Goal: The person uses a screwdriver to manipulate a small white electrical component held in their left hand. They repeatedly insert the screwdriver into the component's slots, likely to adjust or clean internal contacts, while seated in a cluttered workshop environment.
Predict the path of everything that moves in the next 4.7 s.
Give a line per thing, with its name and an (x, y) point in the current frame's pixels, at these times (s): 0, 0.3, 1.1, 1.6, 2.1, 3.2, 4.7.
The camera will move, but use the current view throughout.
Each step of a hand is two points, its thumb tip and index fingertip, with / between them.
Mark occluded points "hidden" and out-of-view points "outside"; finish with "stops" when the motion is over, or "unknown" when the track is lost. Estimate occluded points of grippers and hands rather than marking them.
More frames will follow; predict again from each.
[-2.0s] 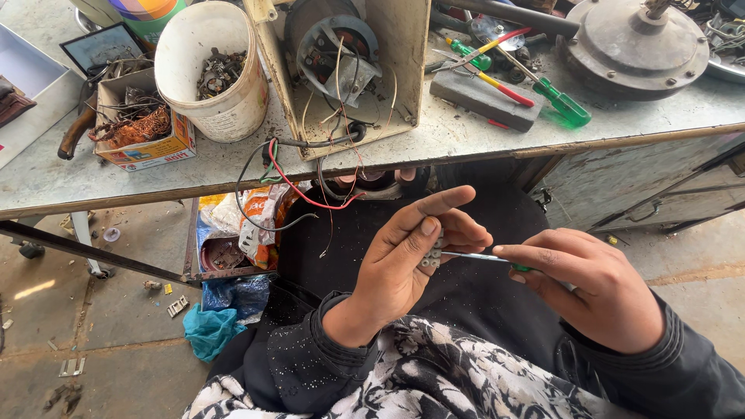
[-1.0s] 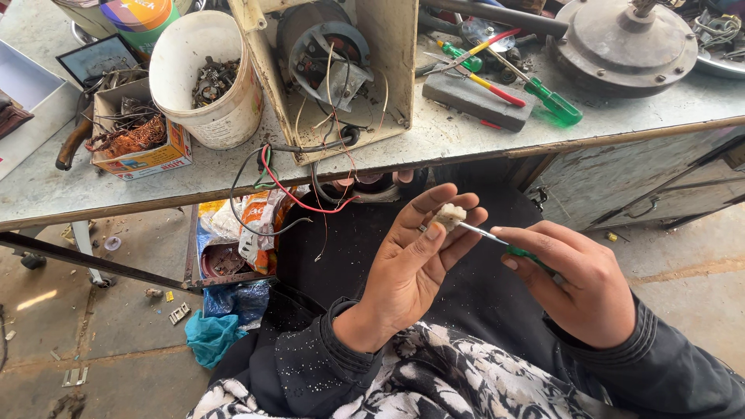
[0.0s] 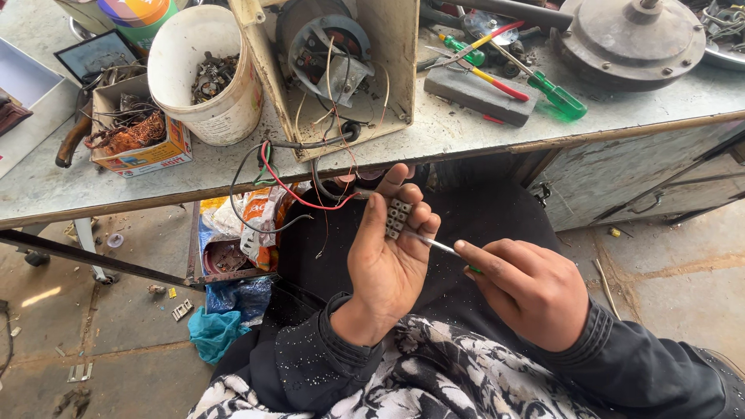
green-handled screwdriver: (466, 261) (457, 270) (454, 267) (519, 228) (493, 227) (507, 259) (497, 282)
small white terminal block: (396, 218) (384, 230) (369, 232) hidden hidden (393, 228) (433, 240)
left hand: (368, 197)/(400, 173) (339, 196)/(394, 194) (330, 194)/(375, 212) (440, 312)/(428, 304) outside (356, 189)/(384, 209) (420, 208)/(476, 222)
right hand: (475, 278)/(456, 244) (465, 284)/(446, 252) (461, 286)/(443, 254) (518, 243)/(517, 214) (490, 240)/(487, 215) (504, 277)/(499, 239) (506, 309)/(476, 271)

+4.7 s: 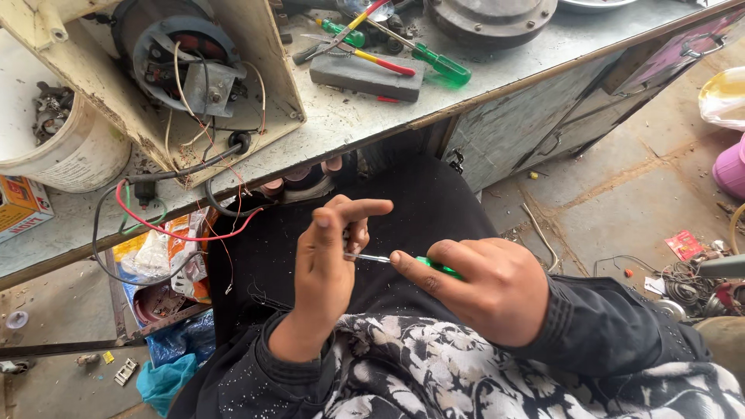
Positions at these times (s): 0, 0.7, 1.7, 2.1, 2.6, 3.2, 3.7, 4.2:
green-handled screwdriver: (419, 263) (432, 228) (443, 230) (441, 233) (465, 235) (444, 236) (455, 231) (453, 235)
small white terminal block: (347, 239) (370, 205) (369, 212) (377, 213) (387, 220) (374, 214) (362, 213) (352, 218)
left hand: (322, 211)/(387, 208) (361, 207)/(385, 175) (344, 196)/(388, 177) (354, 202)/(389, 178) (372, 216)/(405, 193) (365, 215)/(388, 186) (334, 201)/(374, 190) (333, 202)/(359, 199)
right hand: (434, 286)/(395, 258) (443, 253)/(420, 212) (457, 258)/(434, 219) (451, 256)/(429, 219) (460, 251)/(435, 222) (447, 250)/(421, 223) (457, 252)/(436, 212) (453, 256)/(433, 219)

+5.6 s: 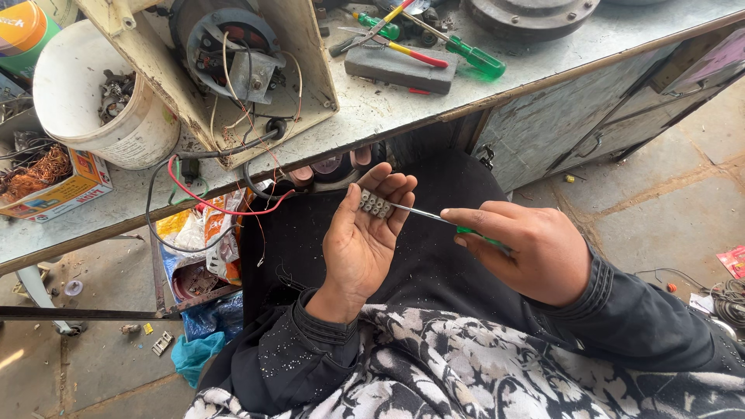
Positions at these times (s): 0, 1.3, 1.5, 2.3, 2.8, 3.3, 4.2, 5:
green-handled screwdriver: (459, 226) (465, 230) (469, 217) (467, 219) (469, 215) (469, 216) (466, 213) (485, 212)
small white terminal block: (375, 205) (377, 212) (379, 211) (384, 217) (387, 214) (388, 214) (390, 213) (403, 218)
left hand: (348, 185)/(386, 169) (351, 194)/(381, 198) (353, 190)/(384, 194) (355, 189)/(383, 208) (360, 186)/(389, 204) (362, 187)/(391, 205) (365, 182)/(390, 202) (382, 184)/(403, 206)
right hand: (461, 245)/(443, 215) (467, 248)/(447, 217) (476, 237)/(456, 209) (474, 232)/(452, 209) (476, 230)/(455, 206) (474, 230)/(454, 207) (476, 228)/(457, 202) (499, 224)/(477, 204)

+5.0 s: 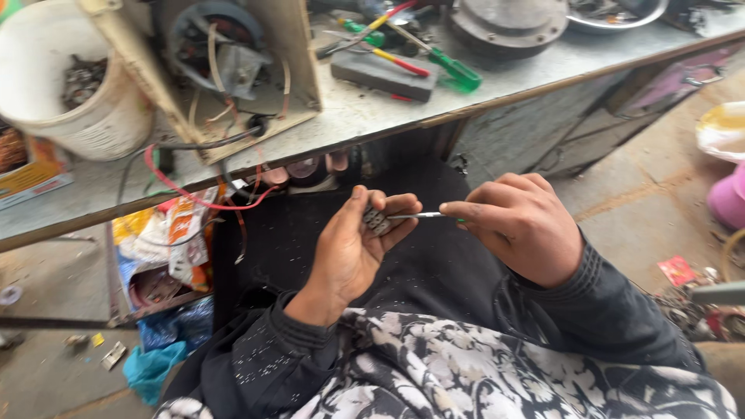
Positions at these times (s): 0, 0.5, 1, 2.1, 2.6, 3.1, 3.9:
green-handled screwdriver: (454, 216) (453, 226) (453, 234) (458, 231) (461, 233) (462, 234) (469, 234)
small white terminal block: (376, 220) (383, 232) (384, 235) (393, 236) (396, 239) stops
left hand: (356, 187)/(376, 209) (368, 194)/(385, 220) (373, 196)/(387, 225) (383, 199)/(402, 221) (393, 206)/(414, 218) (388, 203)/(419, 209) (398, 212)/(425, 216)
right hand: (466, 228)/(446, 208) (465, 239)/(442, 221) (464, 250)/(443, 230) (468, 242)/(448, 225) (469, 245)/(447, 228) (472, 246)/(451, 228) (481, 248)/(458, 230)

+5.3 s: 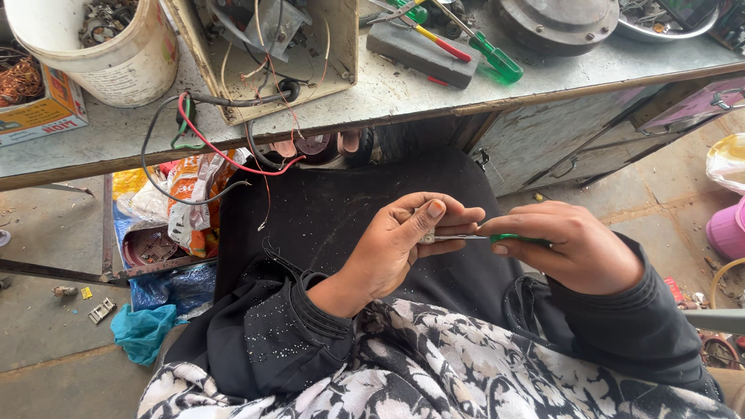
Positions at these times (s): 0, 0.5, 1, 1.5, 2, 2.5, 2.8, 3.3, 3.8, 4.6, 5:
green-handled screwdriver: (494, 237) (500, 231) (491, 235) (507, 209) (488, 209) (464, 238) (471, 236) (466, 233) (467, 238) (466, 220) (473, 218)
small white terminal block: (426, 235) (424, 231) (427, 235) (406, 200) (426, 201) (434, 216) (439, 222) (438, 217) (450, 221) (418, 271) (445, 234)
left hand: (432, 202)/(458, 212) (427, 197)/(456, 204) (430, 200)/(456, 209) (390, 182)/(410, 171) (408, 188)/(411, 181) (436, 217)/(429, 207) (447, 229)/(449, 215) (444, 225)/(453, 190) (444, 218)/(455, 187) (410, 276)/(420, 255) (434, 242)/(439, 222)
right hand: (500, 254)/(484, 231) (510, 248)/(490, 224) (494, 252)/(481, 229) (507, 226)/(501, 204) (471, 223)/(480, 203) (456, 238)/(453, 215) (461, 242)/(464, 221) (456, 235)/(460, 209) (456, 239)/(465, 215) (457, 234)/(456, 215) (465, 236)/(465, 219)

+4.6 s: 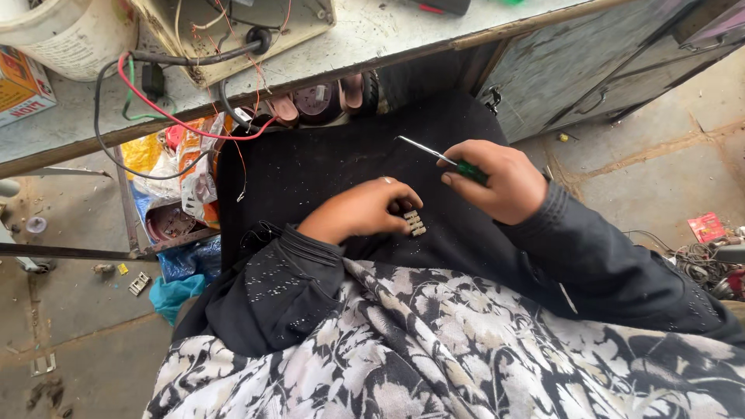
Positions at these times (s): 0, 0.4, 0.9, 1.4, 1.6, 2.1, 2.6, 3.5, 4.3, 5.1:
green-handled screwdriver: (456, 165) (465, 163) (464, 162) (478, 162) (473, 173) (465, 169) (471, 179) (471, 183) (474, 181) (478, 176)
small white terminal block: (414, 223) (435, 182) (436, 165) (400, 150) (394, 150) (405, 153) (401, 159) (397, 157) (408, 163) (400, 152)
left hand: (406, 229)/(416, 207) (424, 192)/(429, 171) (436, 182)/(450, 156) (388, 139)/(420, 128) (384, 138)/(415, 126) (415, 158)/(430, 132) (410, 166)/(422, 125) (405, 160)/(419, 140) (421, 170)/(433, 137) (409, 158)/(420, 118)
right hand: (447, 182)/(446, 161) (457, 183)/(456, 165) (453, 178)/(453, 165) (482, 182)/(461, 144) (476, 190)/(452, 157) (469, 186)/(450, 155) (478, 194)/(457, 164) (479, 193)/(455, 169) (478, 192)/(457, 164) (487, 187)/(462, 160)

